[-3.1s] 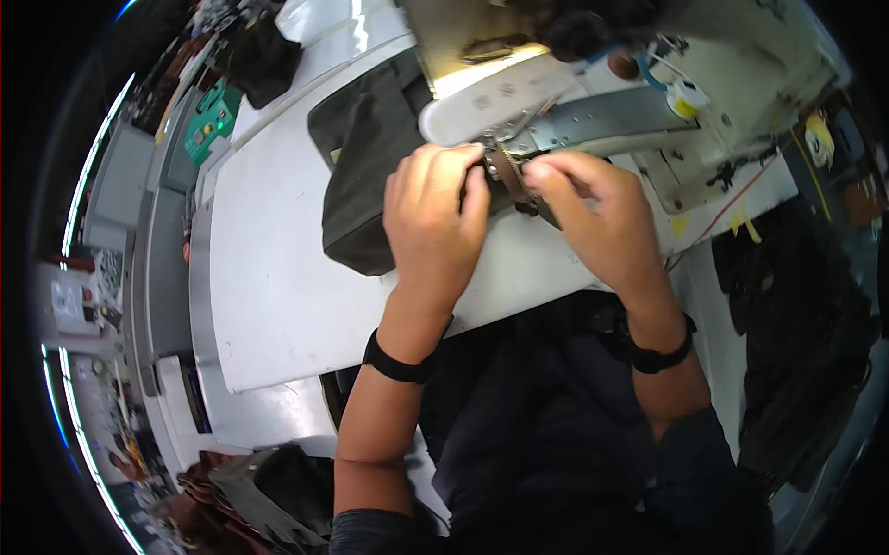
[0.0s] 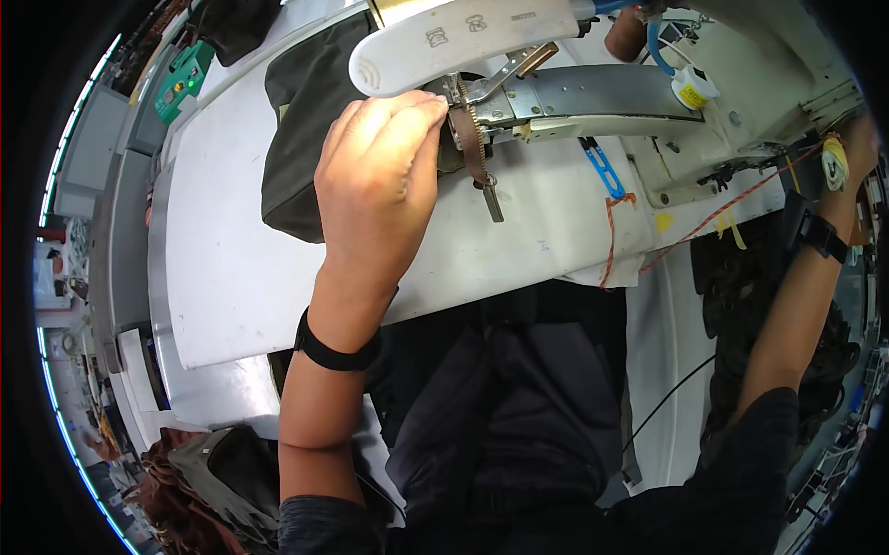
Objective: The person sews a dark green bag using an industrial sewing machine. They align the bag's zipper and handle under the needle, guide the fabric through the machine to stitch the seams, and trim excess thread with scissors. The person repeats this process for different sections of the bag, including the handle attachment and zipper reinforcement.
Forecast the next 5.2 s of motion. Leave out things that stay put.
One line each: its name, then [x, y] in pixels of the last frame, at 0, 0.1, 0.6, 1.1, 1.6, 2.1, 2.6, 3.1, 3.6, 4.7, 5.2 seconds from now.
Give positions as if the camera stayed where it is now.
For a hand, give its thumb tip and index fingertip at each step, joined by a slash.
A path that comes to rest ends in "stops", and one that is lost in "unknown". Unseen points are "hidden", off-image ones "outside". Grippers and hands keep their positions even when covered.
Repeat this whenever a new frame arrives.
dark green zippered bag: [313, 139] [313, 139] [313, 142] [308, 117] [373, 166] [361, 175] [388, 251] [419, 272] [427, 274] stops
left hand: [429, 121]/[436, 108] [429, 120]/[437, 107] [433, 121]/[438, 108] [430, 123]/[434, 110] [398, 107]/[421, 81] [440, 81]/[475, 62] [436, 95]/[434, 97] [428, 126]/[440, 108] [440, 138]/[450, 143] [440, 148]/[442, 129] [449, 154]/[448, 96]

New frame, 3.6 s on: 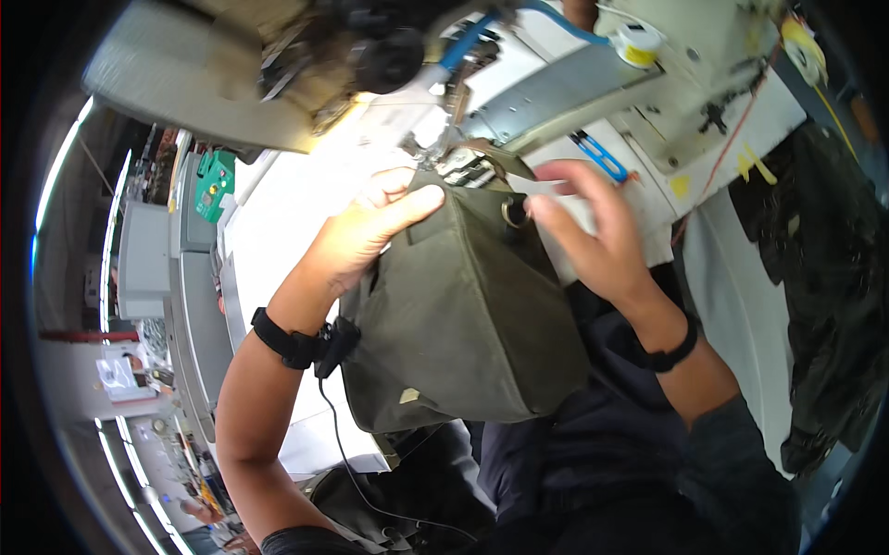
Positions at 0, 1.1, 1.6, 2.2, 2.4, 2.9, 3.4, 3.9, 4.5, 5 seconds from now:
dark green zippered bag: [458, 305] [454, 304] [451, 304] [453, 304] [459, 298] [450, 293] [447, 286] [451, 288] [447, 288] [429, 258]
left hand: [431, 192]/[445, 190] [435, 199]/[435, 180] [443, 202]/[425, 154] [447, 192]/[438, 130] [447, 194]/[441, 125] [444, 187]/[434, 120] [441, 189]/[440, 117] [443, 199]/[428, 123] [435, 189]/[420, 116] [398, 300]/[375, 203]
right hand: [526, 204]/[525, 179] [472, 205]/[447, 198] [481, 183]/[511, 180] [465, 162]/[465, 130] [503, 158]/[529, 131] [477, 169]/[510, 183] [479, 167]/[503, 184] [476, 169]/[510, 185] [477, 176]/[510, 190] [459, 253]/[474, 226]

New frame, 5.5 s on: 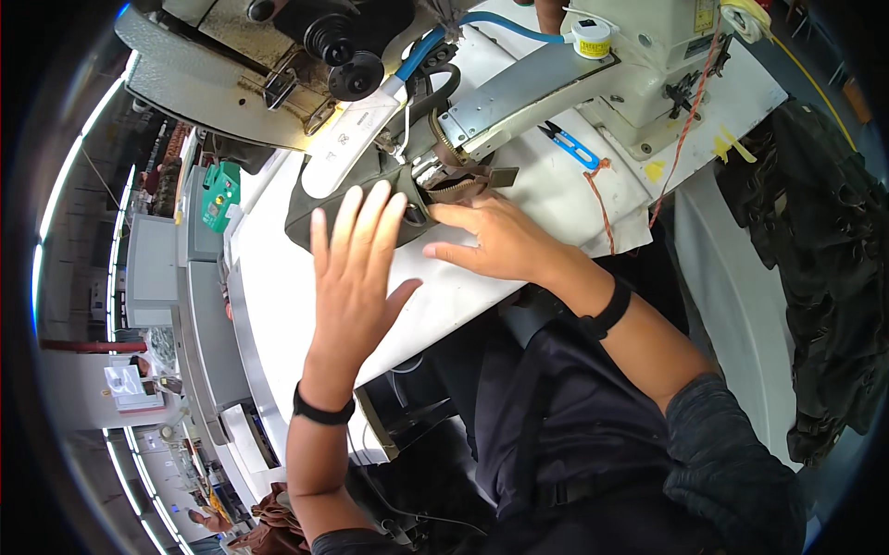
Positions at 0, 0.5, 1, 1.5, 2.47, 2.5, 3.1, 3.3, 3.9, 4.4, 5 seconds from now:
dark green zippered bag: [364, 205] [372, 232] [367, 223] [361, 218] [370, 226] [371, 226] [354, 238] [352, 235] [347, 233] [343, 229] [357, 211]
left hand: [409, 284]/[393, 198] [425, 272]/[408, 184] [397, 258]/[408, 181] [387, 261]/[406, 181] [440, 262]/[406, 194] [440, 260]/[406, 194] [436, 235]/[412, 203] [435, 234]/[412, 209] [421, 205]/[411, 206] [412, 197]/[409, 202] [402, 196]/[399, 200]
right hand: [430, 247]/[434, 220] [446, 237]/[461, 245] [421, 140]/[438, 134] [416, 142]/[432, 143] [458, 245]/[460, 227] [455, 244]/[456, 225] [451, 224]/[432, 209] [452, 222]/[431, 210] [444, 208]/[443, 203] [436, 200]/[450, 210] [491, 187]/[493, 147]

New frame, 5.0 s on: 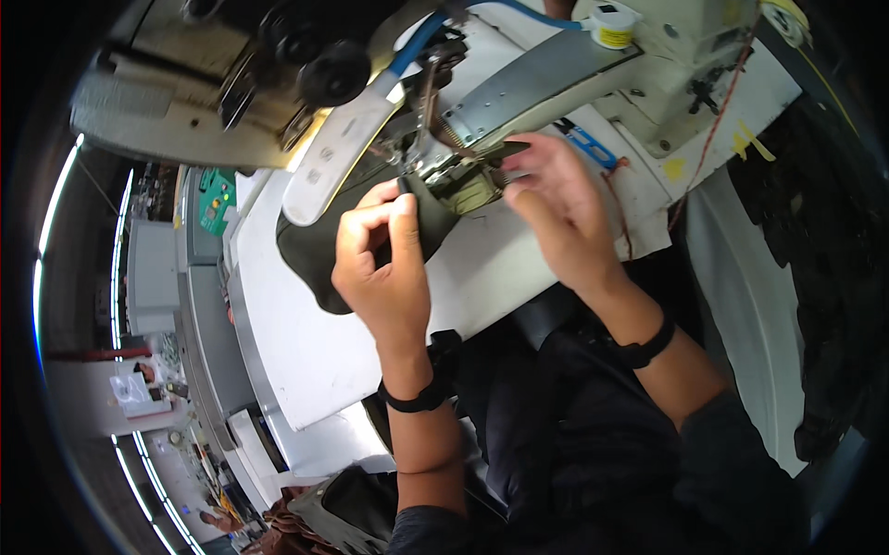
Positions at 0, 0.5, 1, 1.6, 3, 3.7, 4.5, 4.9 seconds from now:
dark green zippered bag: [354, 222] [348, 228] [340, 235] [338, 234] [359, 218] [334, 223] [318, 192] [318, 179]
left hand: [403, 203]/[399, 208] [408, 205]/[401, 209] [412, 201]/[402, 207] [409, 197]/[398, 193] [428, 247]/[429, 208] [431, 243]/[420, 197] [415, 229]/[416, 184] [409, 239]/[418, 189]
right hand: [502, 192]/[503, 146] [450, 232]/[454, 216] [444, 221]/[447, 230] [442, 203]/[435, 205] [448, 212]/[449, 221] [449, 197]/[461, 218] [464, 152]/[490, 173] [466, 159]/[463, 137]

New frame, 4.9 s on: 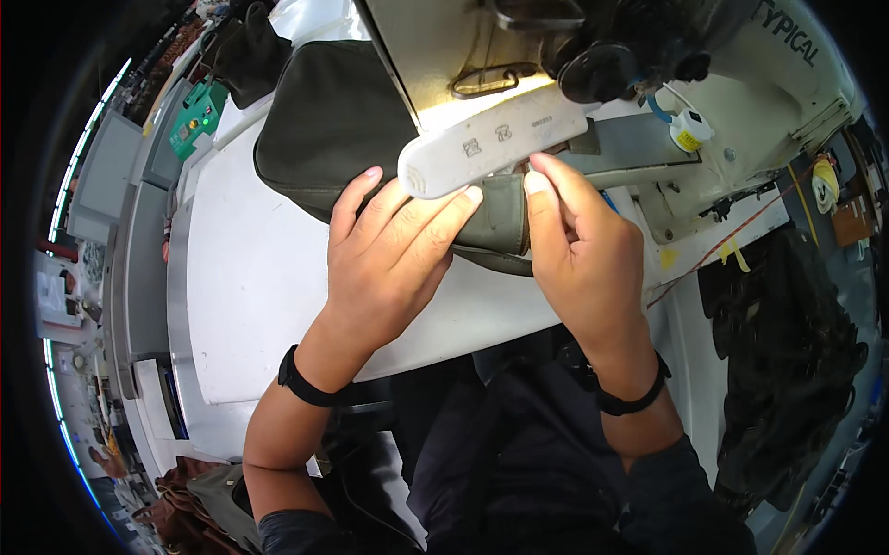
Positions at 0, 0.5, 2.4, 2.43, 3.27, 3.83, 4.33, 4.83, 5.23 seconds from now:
dark green zippered bag: [361, 139] [369, 140] [361, 143] [362, 142] [365, 148] [380, 142] [358, 152] [349, 150] [357, 153]
left hand: [424, 241]/[468, 196] [434, 237]/[473, 191] [433, 252]/[468, 193] [433, 252]/[468, 194] [435, 249]/[470, 190] [444, 253]/[490, 189] [432, 243]/[477, 186] [427, 244]/[481, 182] [440, 237]/[488, 183]
right hand: [532, 187]/[533, 164] [548, 148]/[525, 153] [510, 178]/[508, 185] [511, 179]/[508, 186] [525, 183]/[521, 168] unknown

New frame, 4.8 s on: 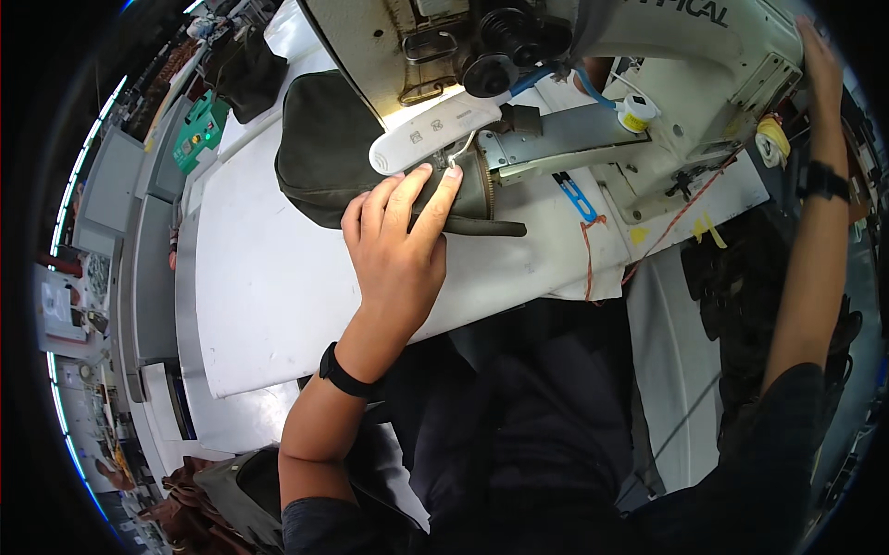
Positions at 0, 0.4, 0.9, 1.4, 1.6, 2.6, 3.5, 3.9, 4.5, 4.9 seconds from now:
dark green zippered bag: [347, 153] [354, 155] [360, 158] [357, 158] [361, 156] [374, 149] [430, 199] [457, 185] [451, 173] [450, 177]
left hand: [416, 230]/[456, 174] [425, 223]/[461, 175] [425, 222]/[464, 174] [422, 222]/[464, 174] [422, 223]/[461, 175] [436, 229]/[461, 176] [424, 202]/[425, 141] [408, 200]/[437, 168] [413, 197]/[444, 175] [420, 196]/[445, 174]

